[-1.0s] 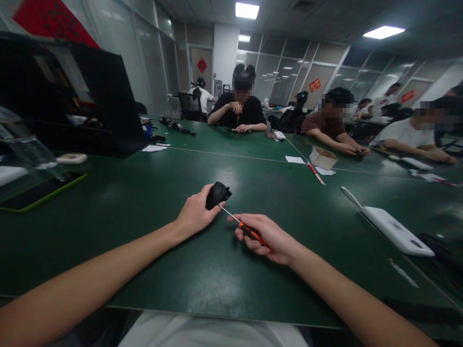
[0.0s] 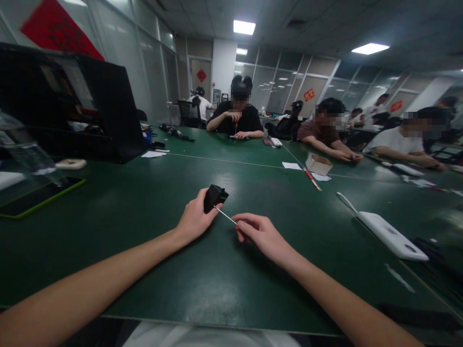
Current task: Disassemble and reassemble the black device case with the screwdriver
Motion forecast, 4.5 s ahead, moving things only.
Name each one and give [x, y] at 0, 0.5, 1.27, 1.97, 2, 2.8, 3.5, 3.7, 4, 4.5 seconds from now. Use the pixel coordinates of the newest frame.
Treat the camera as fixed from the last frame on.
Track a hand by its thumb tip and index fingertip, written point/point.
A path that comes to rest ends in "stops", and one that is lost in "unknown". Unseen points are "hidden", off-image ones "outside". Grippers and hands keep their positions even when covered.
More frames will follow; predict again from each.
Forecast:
black device case body with green circuit board: [214, 199] [215, 199] [210, 198] [208, 191] [208, 190] [208, 195] [209, 198] [215, 202] [225, 211] [229, 222]
orange and black screwdriver: [239, 226] [243, 227] [244, 220] [233, 228] [234, 228] [242, 235] [245, 223] [251, 214] stops
left hand: [221, 204]/[215, 191] [221, 207]/[215, 190] [215, 189]/[214, 194] [216, 194]/[210, 186] [216, 195]/[210, 187] [216, 197]/[209, 188] [213, 195]/[213, 193] [218, 200]/[217, 192] [227, 218]/[224, 195] [235, 227]/[238, 215]
right hand: [238, 222]/[229, 221] [235, 229]/[229, 221] [242, 221]/[235, 216] [228, 225]/[222, 223] [228, 226]/[222, 223] [237, 224]/[227, 225] [242, 224]/[236, 214] [241, 218]/[240, 208] [236, 223]/[238, 211] [237, 226]/[238, 217]

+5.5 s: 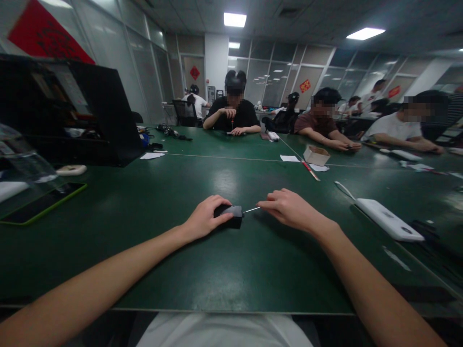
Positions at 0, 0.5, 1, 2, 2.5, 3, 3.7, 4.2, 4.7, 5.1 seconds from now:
black device case body with green circuit board: [229, 218] [229, 217] [230, 222] [231, 222] [231, 222] [231, 222] [235, 213] stops
flat black case cover: [229, 210] [229, 210] [232, 213] [232, 216] [230, 210] [213, 180] [219, 184] [234, 210] stops
orange and black screwdriver: [263, 206] [250, 216] [254, 210] [249, 210] [250, 209] [257, 201] [253, 199] stops
left hand: [233, 215]/[234, 207] [233, 213]/[234, 205] [234, 220]/[236, 206] [227, 225]/[230, 212] [228, 219]/[230, 207] [207, 182]/[217, 188] [214, 189]/[223, 191] [232, 220]/[234, 203] [232, 220]/[235, 201] [234, 215]/[234, 199]
right hand: [265, 208]/[258, 209] [248, 220]/[241, 218] [256, 212]/[248, 204] [251, 211]/[243, 205] [251, 214]/[243, 210] [255, 206]/[255, 201] [241, 223]/[241, 208] [241, 224]/[241, 208] [242, 223]/[241, 207] [243, 221]/[243, 203]

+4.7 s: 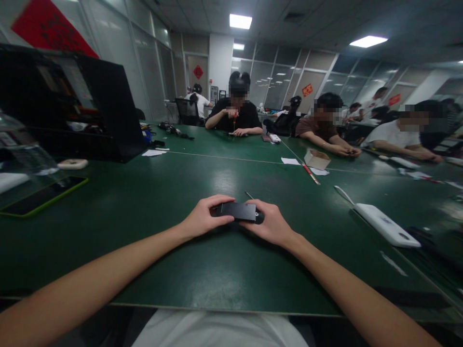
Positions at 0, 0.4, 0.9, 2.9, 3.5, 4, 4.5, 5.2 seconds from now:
black device case body with green circuit board: [237, 215] [238, 212] [240, 208] [233, 215] [232, 209] [231, 205] [231, 201] [236, 191]
flat black case cover: [237, 210] [238, 207] [240, 205] [233, 210] [232, 208] [231, 204] [230, 201] [236, 192]
left hand: [233, 220]/[236, 201] [235, 215]/[235, 199] [225, 197]/[234, 199] [237, 214]/[237, 208] [236, 208]/[234, 194] [231, 203]/[223, 183] [237, 206]/[241, 200] [240, 196]/[245, 203]
right hand: [243, 223]/[243, 207] [244, 221]/[245, 203] [246, 217]/[249, 198] unknown

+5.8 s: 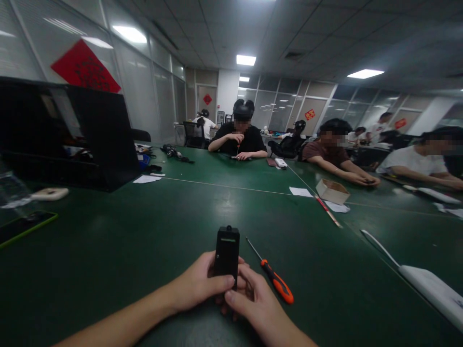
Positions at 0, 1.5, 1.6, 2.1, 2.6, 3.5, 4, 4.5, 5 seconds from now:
black device case body with green circuit board: [227, 257] [212, 230] [213, 232] [216, 235] [217, 236] [214, 232] [220, 239] stops
flat black case cover: [227, 258] [217, 232] [219, 234] [222, 237] [223, 238] [219, 235] [222, 240] [226, 240] hidden
orange and black screwdriver: [271, 273] [251, 277] [253, 278] [251, 284] [246, 274] [256, 276] [254, 274] [252, 278] [256, 291]
left hand: [236, 282]/[243, 264] [226, 251]/[220, 243] [225, 252]/[218, 243] [225, 254]/[219, 246] [225, 255]/[220, 246] [226, 250]/[220, 244] [224, 243]/[223, 244] [226, 246]/[221, 246] [226, 250]/[225, 229]
right hand: [222, 293]/[218, 278] [250, 278]/[241, 272] [248, 277]/[241, 273] [246, 278]/[235, 273] [255, 289]/[241, 271] [252, 276]/[243, 269] [254, 276]/[246, 268] [250, 276]/[243, 272] [252, 274]/[239, 269]

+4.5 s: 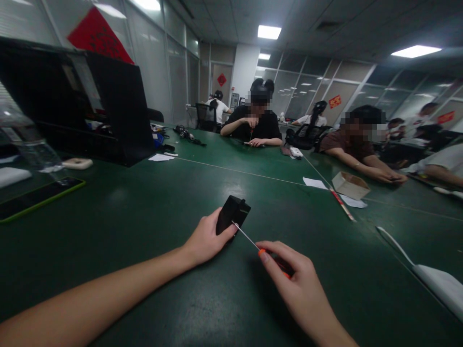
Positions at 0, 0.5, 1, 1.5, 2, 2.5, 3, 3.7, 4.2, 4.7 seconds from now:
black device case body with green circuit board: [231, 217] [230, 219] [232, 221] [232, 222] [233, 223] [235, 233] [238, 245] [234, 255] [232, 254] [234, 257]
flat black case cover: [237, 219] hidden hidden hidden hidden [235, 233] [238, 243] [234, 249] [233, 247] [235, 252]
orange and black screwdriver: [263, 254] [267, 266] [266, 258] [264, 259] [263, 256] [271, 253] [274, 252] [283, 249] [269, 261] [265, 255]
left hand: [237, 224]/[232, 224] [238, 228]/[237, 209] [238, 230]/[236, 211] [236, 231]/[235, 216] [238, 231]/[237, 214] [236, 228]/[247, 230] [242, 244]/[231, 212] [246, 262]/[240, 244] [245, 260]/[241, 242] [244, 267]/[244, 244]
right hand: [261, 252]/[253, 248] [262, 250]/[249, 246] [261, 260]/[250, 247] [258, 255]/[246, 254] [262, 262]/[248, 245] [253, 255]/[252, 250] [256, 256]/[255, 248] [283, 251]/[273, 246] [266, 261]/[258, 256] [266, 259]/[257, 248]

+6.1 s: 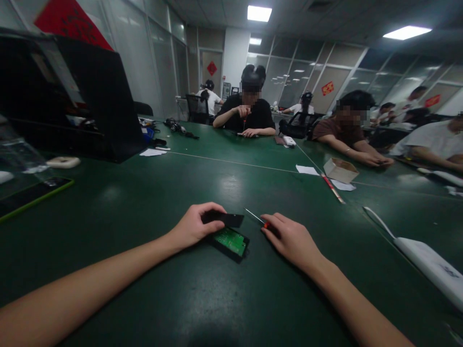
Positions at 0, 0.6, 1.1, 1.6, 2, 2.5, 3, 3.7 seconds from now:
black device case body with green circuit board: [230, 242] [227, 240] [227, 218] [230, 218] [237, 219] [235, 225] [237, 215] [232, 218]
flat black case cover: [225, 220] [204, 190] [216, 190] [209, 192] [223, 206] [234, 219] [238, 211] [232, 216]
orange and black screwdriver: [265, 225] [284, 236] stops
left hand: [226, 224]/[226, 215] [196, 181]/[211, 193] [209, 187]/[219, 201] [203, 186]/[217, 199] [223, 212]/[227, 201] [236, 227]/[238, 209] [222, 198]/[230, 196] [223, 200]/[231, 199]
right hand: [266, 229]/[260, 220] [229, 260]/[237, 233] [233, 227]/[235, 210] [239, 221]/[237, 209] [242, 218]/[239, 209] [241, 219]/[237, 211] [247, 213]/[242, 206] [245, 217]/[240, 207]

